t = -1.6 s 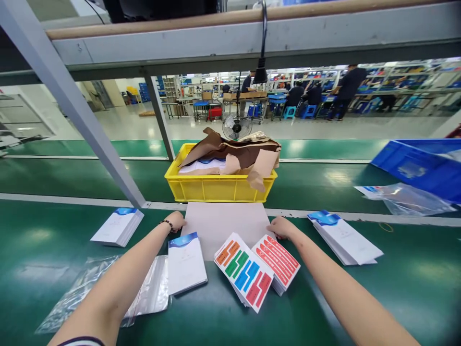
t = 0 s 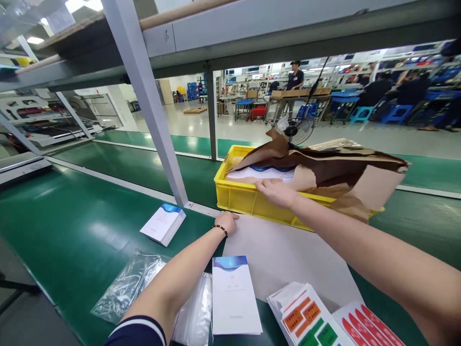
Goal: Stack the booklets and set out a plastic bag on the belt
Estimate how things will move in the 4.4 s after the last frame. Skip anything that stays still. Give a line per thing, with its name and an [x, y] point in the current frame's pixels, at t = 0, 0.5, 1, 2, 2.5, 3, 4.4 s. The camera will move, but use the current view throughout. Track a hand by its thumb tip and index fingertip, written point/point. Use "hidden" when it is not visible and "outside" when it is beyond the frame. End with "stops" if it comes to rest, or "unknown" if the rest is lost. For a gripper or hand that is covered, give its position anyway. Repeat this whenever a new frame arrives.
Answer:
grey cardboard sheet: [285, 258] [286, 255] [283, 255] [276, 252] [274, 254] [274, 252] [279, 255]
yellow plastic bin with brown paper: [292, 190] [291, 189] [284, 193] [280, 192] stops
stack of white and blue booklets: [235, 294] [235, 294] [235, 294] [235, 294] [235, 294] [235, 294] [231, 284]
stack of red sticker sheets: [367, 329] [367, 329] [367, 329] [367, 329] [367, 329] [367, 329] [352, 321]
left hand: [238, 221]/[237, 216] [230, 216]/[227, 217] [237, 230]/[227, 236] [231, 229]/[225, 235] [228, 229]/[222, 234] [229, 225]/[222, 230] outside/[243, 280]
right hand: [265, 189]/[259, 184] [265, 190]/[256, 184] [301, 206]/[303, 203] unknown

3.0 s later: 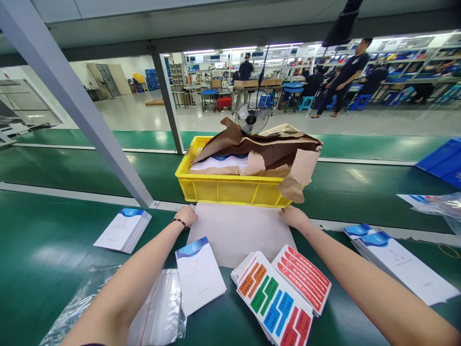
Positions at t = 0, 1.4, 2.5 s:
stack of white and blue booklets: [200, 275] [199, 269] [193, 260]
stack of red sticker sheets: [303, 277] [301, 277] [300, 288]
left hand: [198, 216]/[192, 222] [218, 325]/[210, 262] unknown
right hand: [279, 213]/[281, 211] [321, 274]/[309, 254] [295, 310]/[324, 283]

